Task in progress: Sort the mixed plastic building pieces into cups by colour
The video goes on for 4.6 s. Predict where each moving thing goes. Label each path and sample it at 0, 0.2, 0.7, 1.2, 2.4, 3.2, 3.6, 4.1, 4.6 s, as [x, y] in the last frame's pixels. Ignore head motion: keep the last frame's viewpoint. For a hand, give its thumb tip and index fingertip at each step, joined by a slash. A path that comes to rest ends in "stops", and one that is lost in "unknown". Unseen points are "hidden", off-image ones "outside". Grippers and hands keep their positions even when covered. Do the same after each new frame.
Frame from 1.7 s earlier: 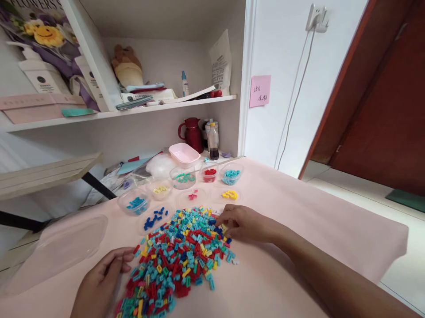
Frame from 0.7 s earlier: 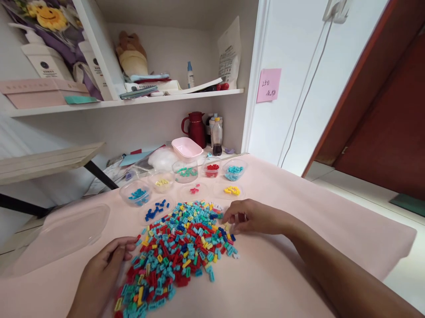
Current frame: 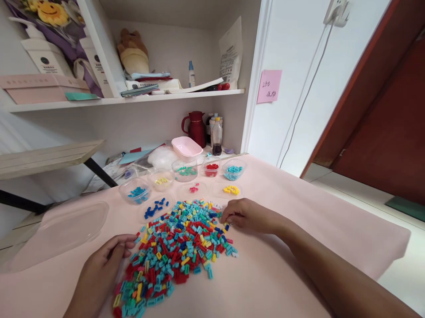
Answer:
dark blue building piece: hidden hidden [218, 210] [183, 204] hidden [164, 205] [163, 206] hidden hidden
left hand: [127, 242]/[134, 239] [126, 242]/[134, 240] [123, 244]/[134, 241] [117, 253]/[132, 245] [122, 247]/[135, 243] [118, 252]/[134, 244] stops
right hand: [233, 222]/[222, 226] [233, 231]/[222, 228] [223, 214]/[220, 214] [186, 207]/[185, 206] [204, 194]/[204, 196] [167, 210]/[166, 206] [166, 211]/[166, 208] [158, 185]/[160, 181] [191, 180]/[192, 184]

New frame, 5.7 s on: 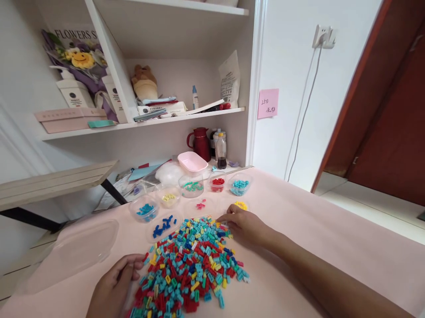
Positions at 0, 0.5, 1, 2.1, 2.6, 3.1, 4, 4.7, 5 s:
yellow building piece: hidden hidden hidden [226, 219] [240, 199] hidden hidden hidden hidden
yellow building piece: hidden hidden hidden hidden hidden hidden hidden [220, 225] [237, 200]
right hand: [231, 224]/[218, 223] [228, 225]/[219, 224] [227, 228]/[218, 228] [230, 217]/[228, 217] [244, 199]/[243, 199] [237, 203]/[233, 206] [225, 232]/[219, 236] [227, 224]/[223, 226] [240, 200]/[237, 201]

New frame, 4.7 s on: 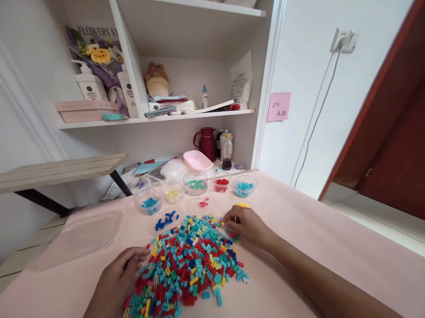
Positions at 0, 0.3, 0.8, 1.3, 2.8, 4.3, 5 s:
yellow building piece: [222, 223] [240, 200] hidden hidden hidden hidden hidden
right hand: [230, 223]/[225, 224] [244, 201]/[241, 201] [240, 200]/[236, 203] [238, 222]/[233, 225] [240, 241]/[230, 238] [204, 175]/[202, 171] [236, 229]/[230, 227]

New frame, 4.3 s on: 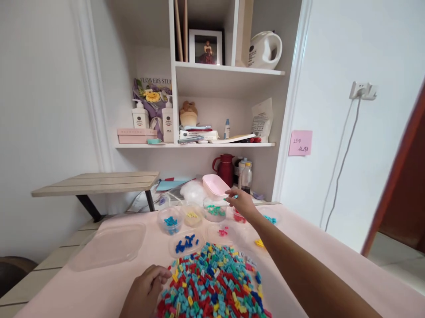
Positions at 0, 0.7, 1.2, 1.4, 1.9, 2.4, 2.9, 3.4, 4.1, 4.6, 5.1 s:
pale yellow building piece: hidden hidden [262, 284] [261, 284] [259, 264] [258, 245] [259, 242] [257, 246] [254, 252] [254, 242] [218, 205]
left hand: [162, 278]/[170, 280] [166, 276]/[169, 275] [169, 278]/[170, 275] [168, 278]/[170, 275] [167, 278]/[170, 276] [169, 278]/[172, 276] [169, 278]/[173, 279] [167, 278]/[173, 282] [166, 275]/[171, 279] [150, 270]/[155, 270] [149, 275]/[154, 275]
right hand: [228, 200]/[226, 196] [263, 266]/[256, 263] [271, 292]/[259, 284] [266, 292]/[258, 288] [267, 254]/[264, 253] [263, 244]/[260, 243] [263, 245]/[257, 240] [260, 247]/[254, 246] [256, 252]/[251, 254] [256, 244]/[252, 243] [218, 208]/[217, 207]

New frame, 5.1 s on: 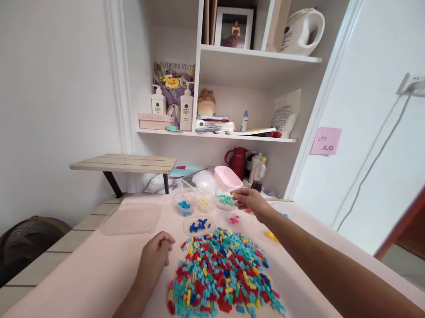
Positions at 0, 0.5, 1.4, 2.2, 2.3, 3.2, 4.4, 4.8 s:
light blue building piece: hidden hidden hidden hidden hidden hidden [281, 225] [296, 215]
left hand: [168, 246]/[172, 246] [169, 241]/[173, 244] [176, 242]/[177, 244] stops
right hand: [232, 196]/[231, 196] [212, 187]/[208, 185] [250, 244]/[242, 221] [265, 236]/[247, 234] [269, 229]/[252, 231] [276, 260]/[272, 260] [285, 228]/[283, 229] [297, 218]/[297, 220]

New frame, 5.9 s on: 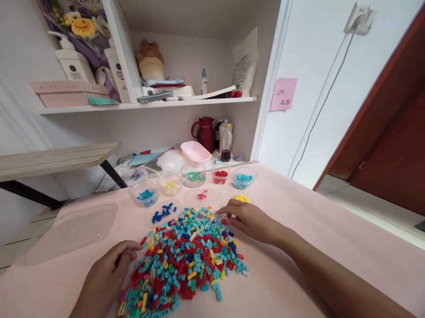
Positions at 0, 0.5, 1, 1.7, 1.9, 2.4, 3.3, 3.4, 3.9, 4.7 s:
light blue building piece: hidden hidden hidden hidden [224, 222] [233, 203] hidden hidden hidden hidden
light blue building piece: hidden hidden hidden hidden hidden hidden hidden hidden [218, 215] [251, 177]
right hand: [228, 221]/[219, 217] [234, 221]/[224, 219] [237, 227]/[227, 227] [235, 227]/[228, 230] [233, 221]/[226, 224] [239, 198]/[237, 200] [227, 219]/[217, 216] [227, 219]/[215, 215] [231, 224]/[222, 222] [252, 177]/[252, 177]

